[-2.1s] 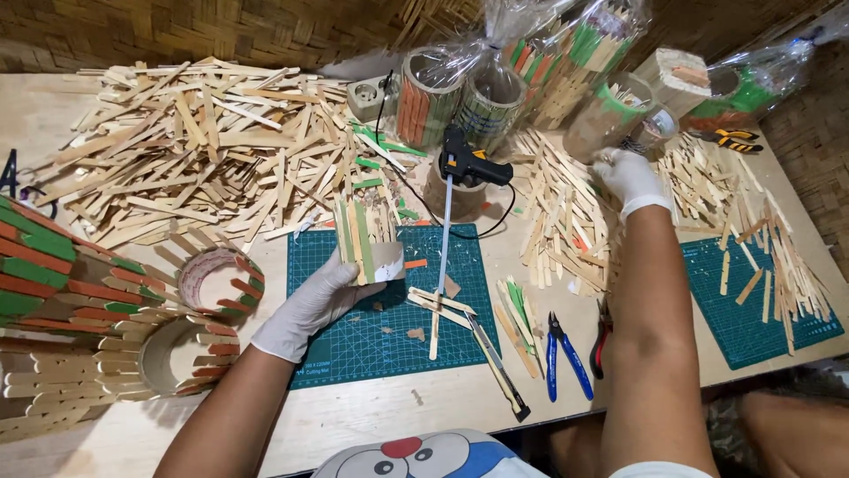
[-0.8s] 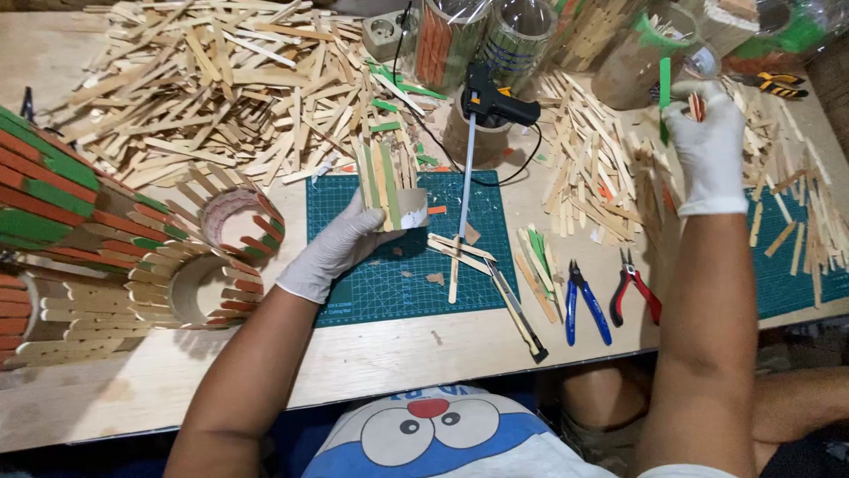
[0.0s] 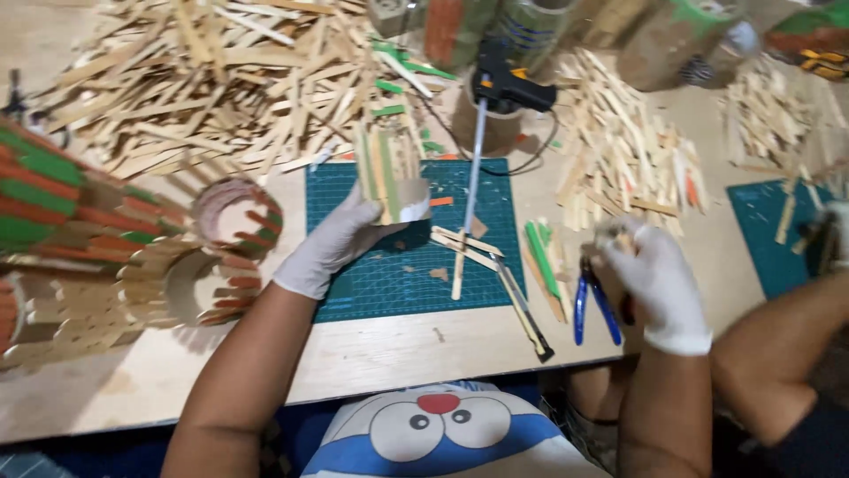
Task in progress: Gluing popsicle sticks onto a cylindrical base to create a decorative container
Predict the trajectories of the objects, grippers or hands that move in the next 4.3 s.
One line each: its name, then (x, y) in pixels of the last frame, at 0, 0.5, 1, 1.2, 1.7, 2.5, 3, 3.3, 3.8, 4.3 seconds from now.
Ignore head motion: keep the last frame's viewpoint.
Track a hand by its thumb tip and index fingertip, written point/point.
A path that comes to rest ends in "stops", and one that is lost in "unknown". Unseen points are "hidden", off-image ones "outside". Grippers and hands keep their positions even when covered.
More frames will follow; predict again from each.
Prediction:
bunch of orange and plain sticks: (621, 242) (631, 155) (625, 164) (624, 167) (624, 158) (614, 146) (600, 106) (589, 75) (563, 1) (749, 46)
left hand: (381, 211)/(394, 161) (382, 199)/(382, 153) (382, 195)/(385, 151) (381, 195)/(385, 153) (380, 195)/(384, 153) (383, 194)/(383, 151) (386, 194)/(385, 149) (382, 198)/(388, 152) (390, 200)/(399, 153) (382, 196)/(392, 150)
right hand: (606, 247)/(601, 237) (626, 171)/(627, 146) (618, 183)/(619, 159) (617, 187)/(615, 160) (619, 170)/(621, 152) (611, 154)/(608, 137) (607, 158)/(604, 139) (613, 147)/(617, 132) (557, 27)/(561, 24) (740, 31)/(738, 48)

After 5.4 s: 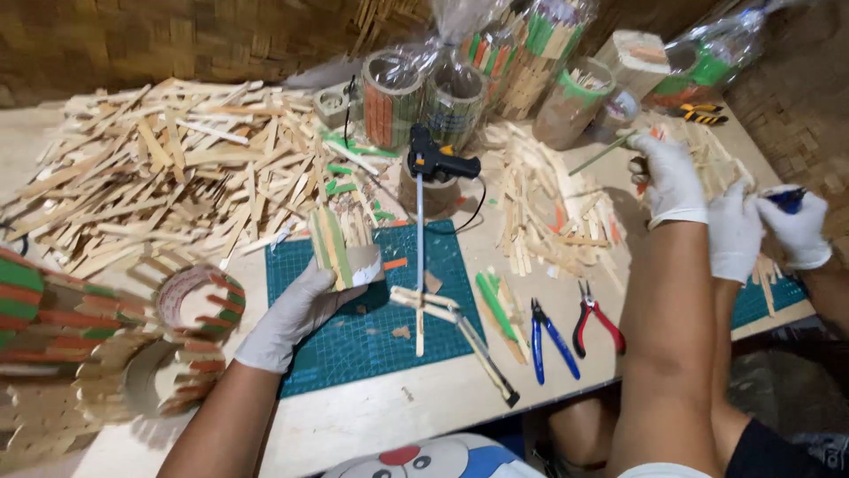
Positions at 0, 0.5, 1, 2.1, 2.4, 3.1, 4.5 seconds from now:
bunch of orange and plain sticks: (647, 149) (521, 220) (556, 216) (561, 223) (575, 209) (576, 211) (570, 214)
olive green popsicle stick: (600, 154) (421, 330) stops
right hand: (630, 140)/(634, 138) (507, 235)/(492, 218) (555, 232)/(546, 208) (552, 244)/(553, 230) (558, 226)/(553, 213) (574, 224)/(573, 207) (558, 228)/(549, 223)

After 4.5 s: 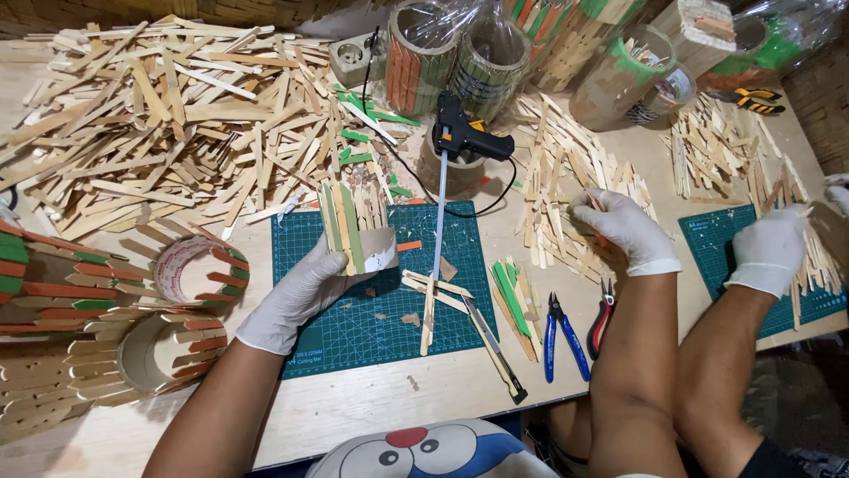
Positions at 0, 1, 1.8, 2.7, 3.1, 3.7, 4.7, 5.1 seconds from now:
bunch of orange and plain sticks: (593, 203) (591, 206) (568, 284) (580, 362) (593, 355) (591, 348) (642, 221) (633, 229)
short bright green popsicle stick: hidden (566, 210) (536, 281) (509, 320) stops
left hand: (346, 256)/(350, 208) (343, 256)/(349, 208) (349, 254)/(350, 206) (343, 254)/(344, 205) (338, 255)/(342, 207) (340, 255)/(346, 208) (342, 265)/(359, 224) (342, 264)/(356, 217)
right hand: (579, 217)/(570, 210) (575, 226)/(566, 213) (546, 287)/(535, 262) (587, 333)/(593, 334) (639, 339)/(639, 327) (586, 332)/(576, 299) (637, 230)/(634, 224) (628, 249)/(625, 212)

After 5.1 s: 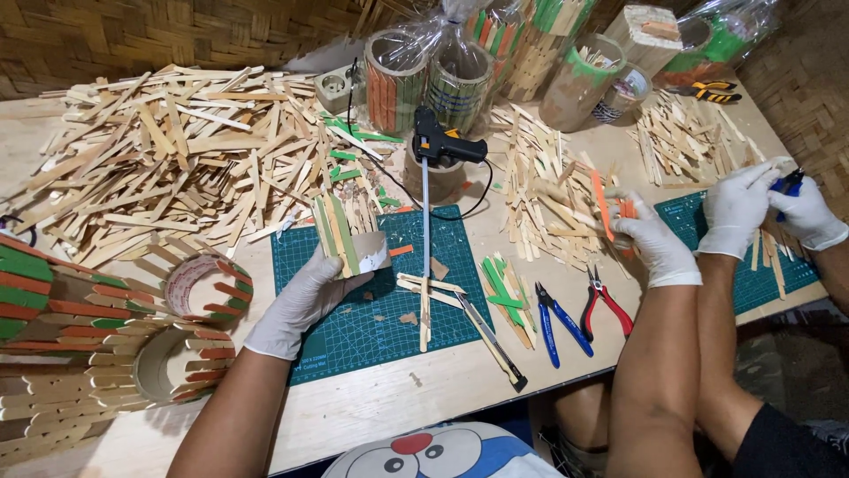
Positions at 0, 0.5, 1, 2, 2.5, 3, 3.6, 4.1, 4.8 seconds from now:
bunch of orange and plain sticks: (616, 208) (576, 200) (562, 195) (604, 178) (595, 155) (601, 150) (607, 163) (676, 182) (626, 176)
right hand: (614, 228)/(606, 193) (584, 222)/(581, 206) (571, 229)/(561, 198) (598, 177)/(590, 160) (593, 169)/(588, 152) (598, 164)/(604, 158) (583, 180)/(586, 178) (648, 167)/(651, 162) (602, 195)/(622, 187)

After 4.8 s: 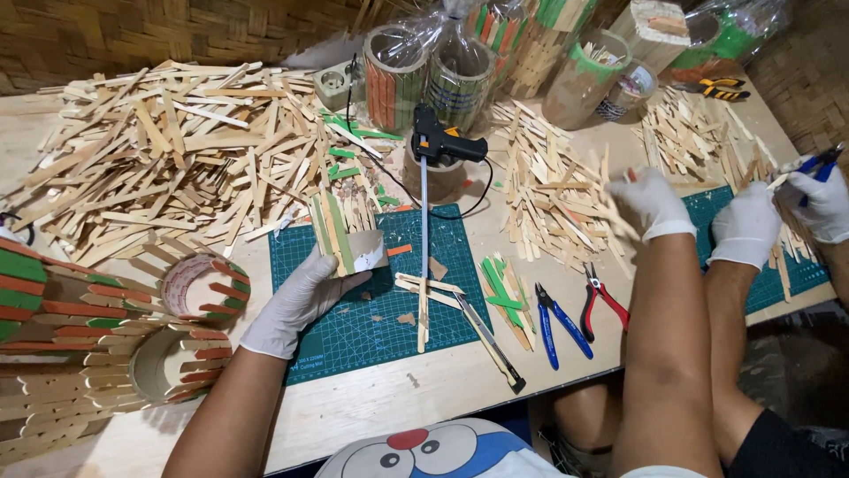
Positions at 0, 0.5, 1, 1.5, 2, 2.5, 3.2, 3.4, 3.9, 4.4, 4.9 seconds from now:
bunch of orange and plain sticks: (627, 177) (623, 183) (611, 191) (596, 203) (598, 199) (602, 195) (589, 186) (610, 174) (611, 171) (613, 167) (592, 160)
small pile of plain popsicle sticks: (554, 186) (554, 186) (554, 186) (554, 186) (554, 186) (554, 186) (554, 186) (554, 186) (546, 181) (553, 184) (541, 176)
right hand: (604, 195)/(624, 187) (597, 193)/(600, 183) (593, 206)/(590, 185) (587, 218)/(589, 206) (586, 214)/(588, 205) (595, 211)/(596, 200) (568, 211)/(575, 189) (600, 192)/(607, 192) (549, 235)/(572, 174) (592, 183)/(603, 163) (595, 178)/(614, 169)

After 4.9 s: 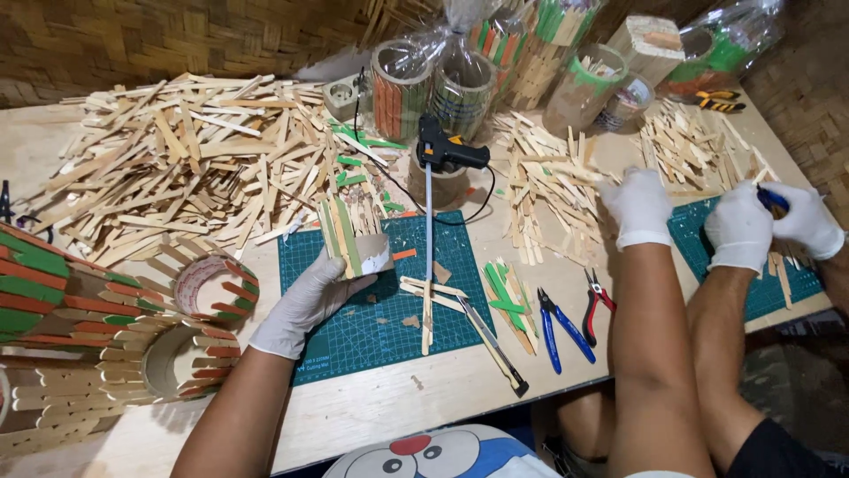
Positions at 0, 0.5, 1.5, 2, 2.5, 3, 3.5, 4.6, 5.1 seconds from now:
bunch of orange and plain sticks: (597, 166) (578, 159) (624, 155) (576, 209) (590, 182) (605, 156) (570, 197) (576, 195) (568, 201)
green popsicle stick piece: (548, 170) (548, 170) (605, 143) (566, 193) hidden hidden hidden hidden hidden
small pile of plain popsicle sticks: (550, 186) (550, 186) (550, 186) (550, 186) (550, 163) (563, 175) (551, 156) stops
right hand: (600, 183)/(619, 174) (570, 176)/(577, 154) (595, 151)/(602, 142) (557, 187)/(556, 165) (517, 206)/(539, 166) (579, 179)/(592, 134) (570, 203)/(572, 187) (574, 207)/(576, 196) (568, 212)/(571, 204)

